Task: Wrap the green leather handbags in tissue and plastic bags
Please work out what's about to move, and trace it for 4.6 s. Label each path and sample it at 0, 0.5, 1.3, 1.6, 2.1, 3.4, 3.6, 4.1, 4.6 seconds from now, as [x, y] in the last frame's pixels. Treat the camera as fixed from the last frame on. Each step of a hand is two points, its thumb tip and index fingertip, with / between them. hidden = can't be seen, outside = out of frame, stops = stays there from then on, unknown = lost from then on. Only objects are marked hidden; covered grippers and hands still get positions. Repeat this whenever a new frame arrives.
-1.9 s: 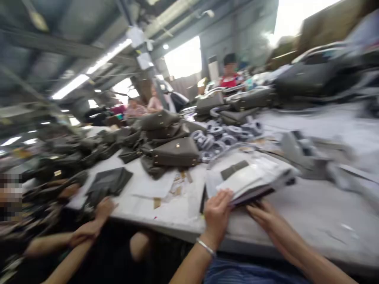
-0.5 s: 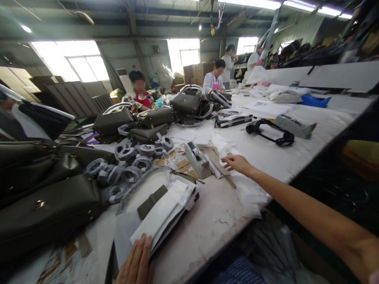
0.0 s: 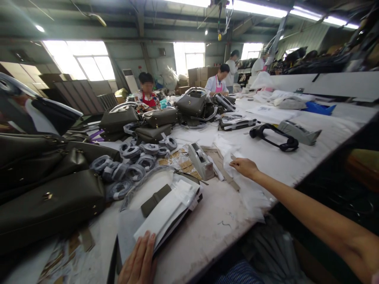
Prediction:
green handbag wrapped in tissue: [164, 211] [163, 214] [157, 215] [152, 209] [139, 201] [173, 238] [171, 237] [171, 237] [182, 236]
white tissue strip: [230, 167] [221, 210] [209, 207] [203, 206] [166, 200] [147, 219] [148, 218] [134, 224] [150, 267]
left hand: [152, 256]/[152, 240] [152, 257]/[149, 240] [145, 258]/[136, 244] [138, 257]/[122, 245] [122, 256]/[99, 248] outside/[172, 272] outside/[171, 274] outside/[170, 267] outside/[162, 266]
right hand: [231, 163]/[230, 166] [223, 224]/[217, 223] [219, 198]/[212, 191] [208, 210]/[204, 201] [161, 192]/[162, 196] [151, 199]/[154, 199] [147, 197]/[151, 195] [135, 202]/[140, 195] [154, 267]/[147, 273]

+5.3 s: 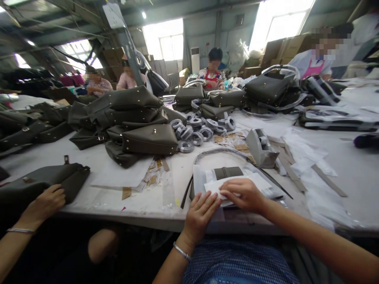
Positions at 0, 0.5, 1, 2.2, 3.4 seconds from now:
white tissue strip: [213, 189] [212, 189] [214, 191] [212, 210] [222, 221]
right hand: [222, 193]/[218, 193] [207, 177]/[205, 176] [234, 220]/[224, 210] [231, 234]/[219, 227] [237, 233]/[226, 235]

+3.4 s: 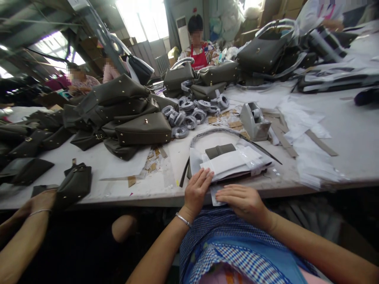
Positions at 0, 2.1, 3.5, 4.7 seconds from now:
white tissue strip: [214, 191] [207, 167] [206, 169] [208, 172]

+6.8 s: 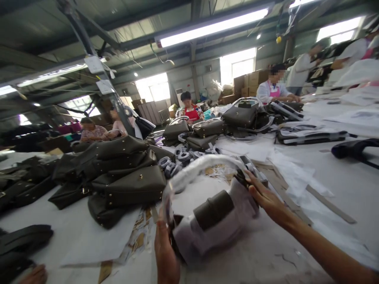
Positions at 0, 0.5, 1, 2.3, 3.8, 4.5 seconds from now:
green handbag wrapped in tissue: [213, 217] [210, 207] [205, 193] [217, 242] [220, 241] [216, 248]
plastic-wrapped shoulder strap: hidden [215, 152] [220, 142] [204, 199] [207, 193] [214, 197]
paper band: hidden hidden [220, 139] hidden [232, 216] [216, 201]
right hand: [247, 188]/[242, 174] [219, 155]/[219, 153] [220, 147]/[221, 147] [225, 203]/[220, 203] [241, 226]/[234, 227] [225, 202]/[213, 202]

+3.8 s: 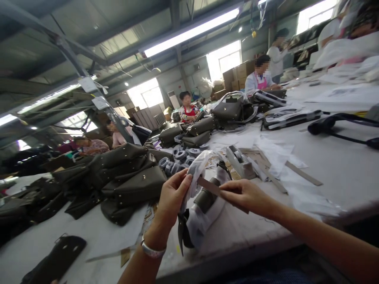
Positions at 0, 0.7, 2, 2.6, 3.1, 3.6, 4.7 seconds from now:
green handbag wrapped in tissue: [203, 205] [198, 208] [200, 213] [214, 195] [211, 203] [209, 195] [206, 202]
plastic-wrapped shoulder strap: [193, 175] [197, 176] [201, 176] [201, 174] [200, 181] [196, 179] [197, 178]
paper band: [213, 189] [197, 177] [195, 181] [195, 184] [194, 186] [191, 183] [194, 180]
left hand: [192, 177]/[192, 169] [197, 182]/[195, 173] [195, 186]/[197, 186] [192, 196]/[189, 174] [196, 191]/[191, 179] [194, 189]/[188, 178] [198, 187]/[192, 176]
right hand: [218, 193]/[216, 197] [200, 176]/[196, 180] [197, 182]/[201, 187] [195, 185]/[191, 184] [204, 187]/[202, 188] [239, 153]/[243, 161] [206, 188]/[206, 193]

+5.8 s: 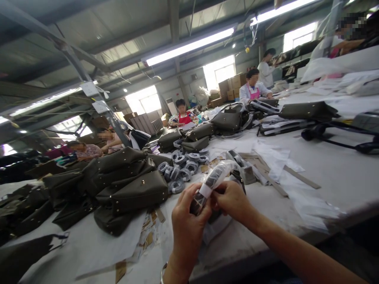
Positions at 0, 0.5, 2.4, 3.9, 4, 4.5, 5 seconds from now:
paper band: [205, 190] [207, 187] [210, 182] stops
thin rubber band: hidden hidden hidden [156, 216] [167, 216] [195, 209] [188, 223]
small white tag: hidden hidden hidden [190, 221] [189, 228] [233, 266] [199, 217]
left hand: [207, 199]/[202, 186] [211, 200]/[205, 185] [137, 205]/[137, 210] [148, 193]/[149, 182] [154, 194]/[156, 181] [186, 203]/[188, 187] [190, 206]/[192, 209]
right hand: [205, 192]/[206, 199] [208, 185]/[202, 189] [215, 241]/[212, 238] [199, 226]/[190, 222] [200, 232]/[191, 217] [211, 224]/[203, 222] [208, 218]/[203, 216]

